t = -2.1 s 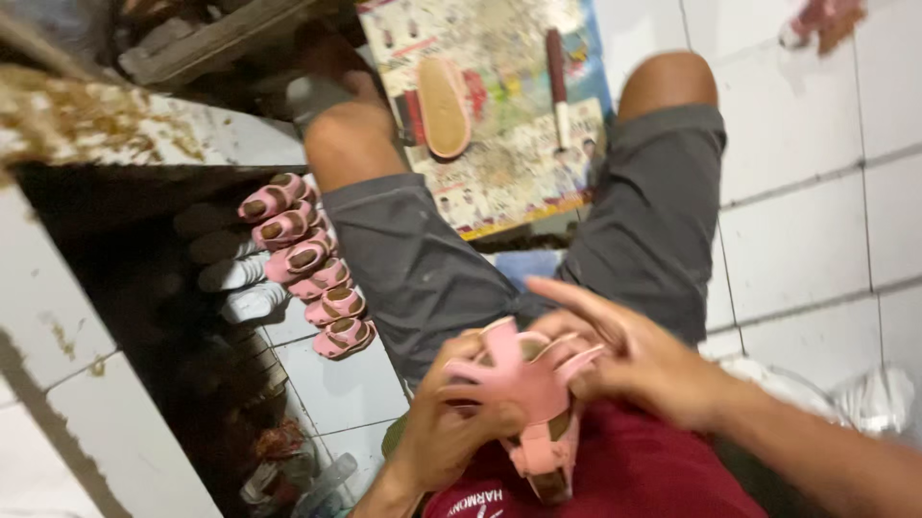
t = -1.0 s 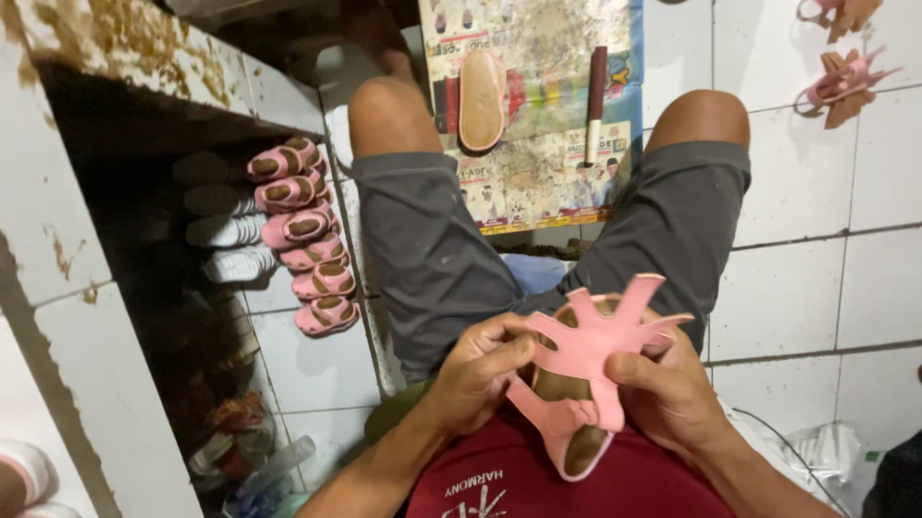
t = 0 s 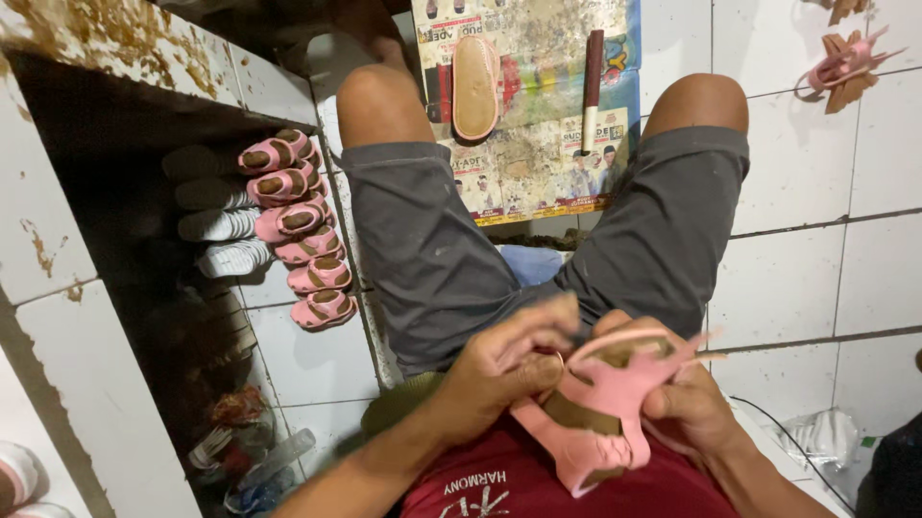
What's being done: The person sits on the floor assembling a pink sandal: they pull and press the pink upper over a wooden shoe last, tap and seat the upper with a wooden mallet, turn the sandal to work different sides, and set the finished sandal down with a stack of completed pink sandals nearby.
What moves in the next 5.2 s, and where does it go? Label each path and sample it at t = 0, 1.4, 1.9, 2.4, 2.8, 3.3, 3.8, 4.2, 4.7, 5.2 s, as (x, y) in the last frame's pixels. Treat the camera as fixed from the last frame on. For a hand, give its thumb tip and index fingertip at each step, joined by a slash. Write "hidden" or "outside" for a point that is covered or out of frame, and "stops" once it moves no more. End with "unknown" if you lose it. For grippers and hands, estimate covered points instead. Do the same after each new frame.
pink sandal on a wooden last: (598, 407) (562, 418) (557, 411) (558, 416) (569, 444) (564, 460) (525, 404) (517, 411) (540, 447) (539, 403)
left hand: (553, 373)/(557, 307) (574, 421)/(553, 359) (554, 408)/(546, 348) (563, 418)/(555, 364) (567, 477)/(550, 400) (559, 490)/(541, 439) (504, 392)/(503, 341) (486, 401)/(487, 348) (523, 456)/(526, 383) (527, 389)/(527, 341)
right hand: (653, 402)/(604, 347) (570, 336)/(590, 346) (589, 355)/(575, 318) (607, 380)/(579, 355) (614, 432)/(599, 405) (611, 435)/(590, 415) (576, 374)/(541, 326) (550, 354)/(542, 355) (562, 416)/(435, 340) (586, 344)/(583, 340)

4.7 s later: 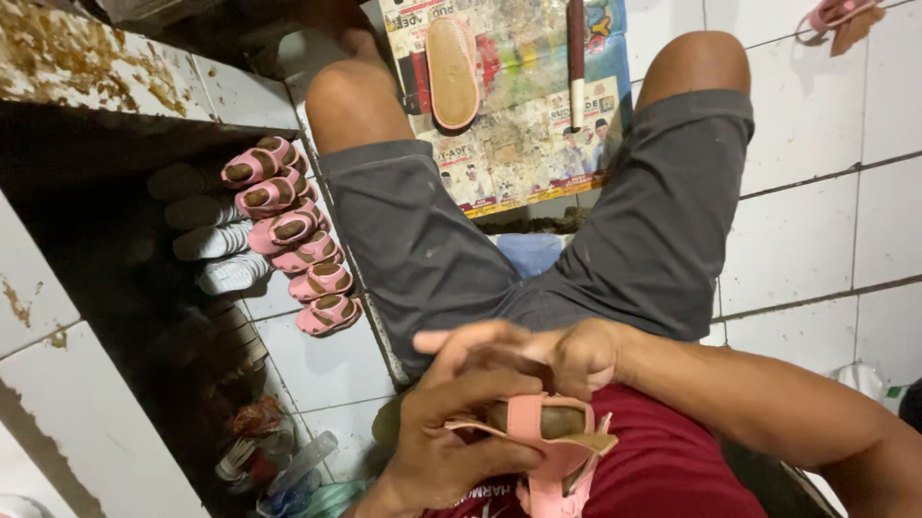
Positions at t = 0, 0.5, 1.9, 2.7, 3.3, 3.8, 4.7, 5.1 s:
pink sandal on a wooden last: (550, 449) (545, 404) (579, 403) (579, 405) (579, 426) (561, 378) (517, 245) (514, 251)
left hand: (533, 460)/(531, 384) (532, 390)/(528, 338) (547, 377)/(540, 359) (543, 357)/(565, 298) (555, 376)/(565, 349) (557, 363)/(574, 317) (506, 260)/(497, 217) (493, 260)/(481, 221)
right hand: (571, 415)/(434, 344) (590, 338)/(587, 332) (615, 380)/(593, 320) (623, 389)/(594, 322) (612, 437)/(606, 282) (587, 361)/(583, 246) (555, 299)/(587, 245) (542, 301)/(579, 251)

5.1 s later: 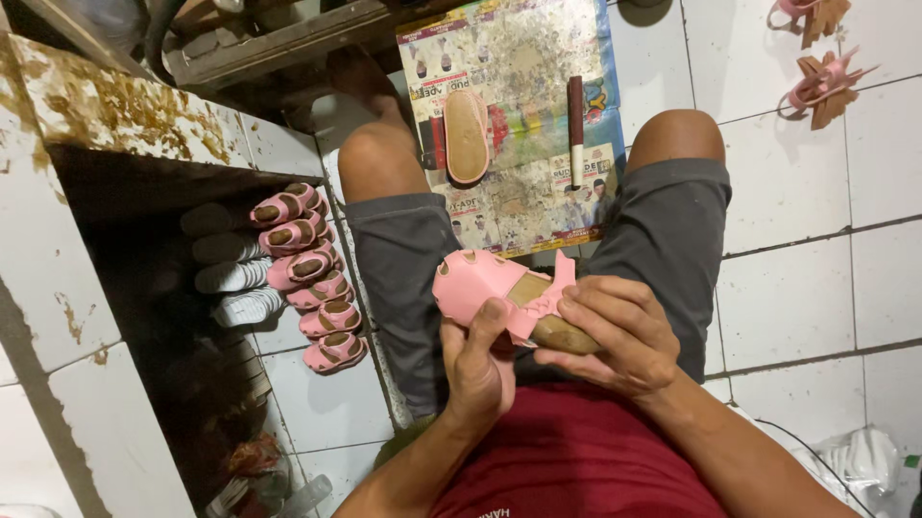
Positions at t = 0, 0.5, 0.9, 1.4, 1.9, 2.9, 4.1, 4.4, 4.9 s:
pink sandal on a wooden last: (511, 299) (518, 248) (550, 186) (478, 196) (441, 246) (455, 249) (464, 283) (497, 265) (505, 224)
left hand: (492, 307)/(483, 271) (538, 296)/(505, 247) (542, 253)/(523, 238) (462, 246)/(439, 226) (439, 249)/(428, 233) (448, 278)/(433, 255) (453, 315)/(428, 307) (464, 308)/(445, 299) (444, 273)/(501, 237)
right hand: (535, 347)/(567, 302) (568, 268)/(579, 240) (602, 235)/(590, 220) (517, 255)/(524, 224) (443, 233)/(453, 221) (446, 262)/(438, 210) (444, 258)/(443, 250) (512, 221)/(475, 198) (480, 176)/(474, 190)

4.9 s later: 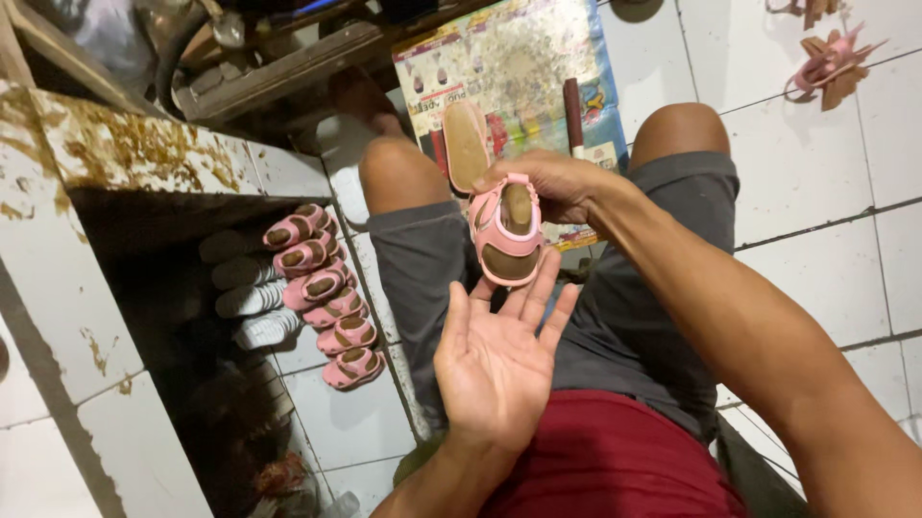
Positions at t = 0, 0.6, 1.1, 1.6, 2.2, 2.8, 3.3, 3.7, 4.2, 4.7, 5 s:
pink sandal on a wooden last: (509, 230) (528, 252) (534, 267) (459, 269) (467, 278) (474, 266) (528, 218) (521, 234) (510, 272) (530, 317) (530, 333)
left hand: (449, 283)/(505, 243) (480, 297)/(529, 279) (492, 296)/(491, 289) (458, 290)/(429, 288) (457, 300)/(435, 294) (467, 304)/(438, 276) (525, 295)/(450, 230) (517, 285)/(482, 207) (495, 284)/(493, 232) (503, 299)/(518, 269) (510, 312)/(530, 291)
right hand: (480, 184)/(476, 198) (502, 212)/(511, 217) (525, 254)/(511, 212) (446, 253)/(434, 234) (464, 263)/(446, 250) (502, 234)/(486, 218) (543, 257)/(528, 206) (546, 274)/(523, 239) (536, 269)/(514, 220) (545, 302)/(518, 267) (550, 298)/(526, 278)

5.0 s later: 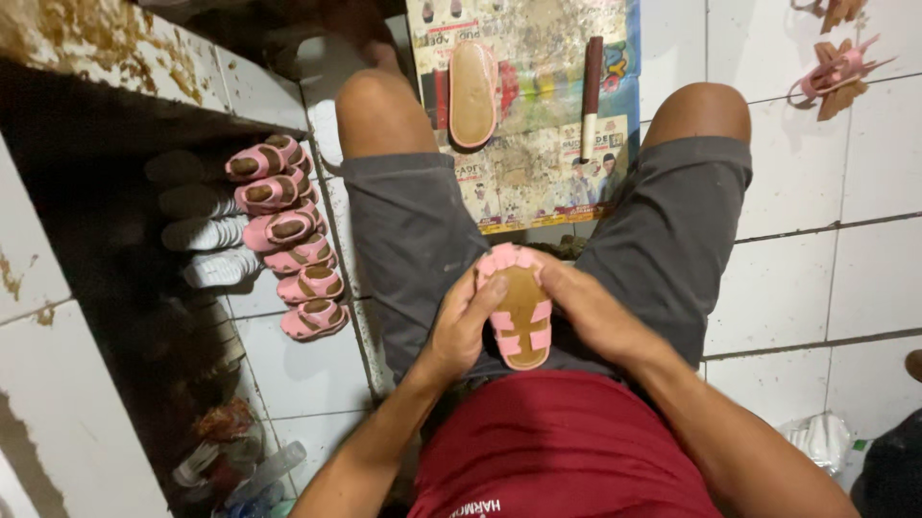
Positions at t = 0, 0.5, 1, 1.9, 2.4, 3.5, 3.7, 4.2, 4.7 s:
pink sandal on a wooden last: (516, 305) (511, 322) (514, 303) (395, 179) (403, 184) (420, 193) (420, 187) (423, 189) (413, 193)
maroon and white stick mallet: (591, 98) (591, 98) (591, 98) (434, 218) (486, 194) (454, 183) (488, 171) (458, 168) (425, 176)
left hand: (499, 281)/(521, 262) (499, 290)/(511, 287) (505, 299)/(512, 247) (384, 134)/(397, 117) (400, 134)/(411, 119) (394, 131)/(422, 125) (394, 137)/(422, 136) (390, 134)/(427, 137) (375, 136)/(417, 148)
right hand: (543, 271)/(517, 247) (529, 295)/(504, 263) (531, 238)/(515, 220) (455, 234)/(429, 200) (497, 205)/(476, 174) (469, 198)/(461, 165) (497, 192)/(489, 156) (481, 196)/(472, 159) (447, 191)/(435, 159)

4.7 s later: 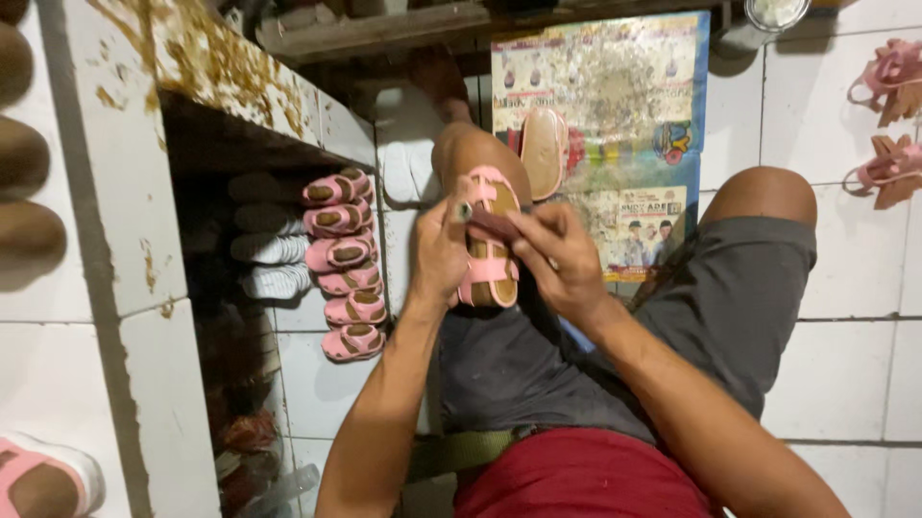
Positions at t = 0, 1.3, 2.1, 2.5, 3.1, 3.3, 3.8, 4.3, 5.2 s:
pink sandal on a wooden last: (488, 242) (498, 261) (495, 264) (502, 242) (512, 237) (524, 232) (515, 240) (515, 239) (522, 221)
maroon and white stick mallet: (498, 227) (568, 243) (563, 233) (564, 230) (578, 234) (550, 256) (580, 249) (597, 230) (552, 235)
left hand: (463, 189)/(496, 202) (527, 267)/(529, 220) (520, 272)/(527, 225) (533, 271)/(521, 194) (536, 278)/(531, 198) (541, 282)/(539, 204) (541, 283)/(537, 204) (551, 281)/(532, 185) (543, 257)/(543, 181)
right hand: (521, 244)/(516, 215) (572, 249)/(564, 219) (569, 238)/(561, 211) (573, 242)/(568, 208) (579, 240)/(576, 210) (573, 258)/(571, 227) (582, 254)/(575, 226) (604, 238)/(604, 205) (569, 250)/(564, 219)

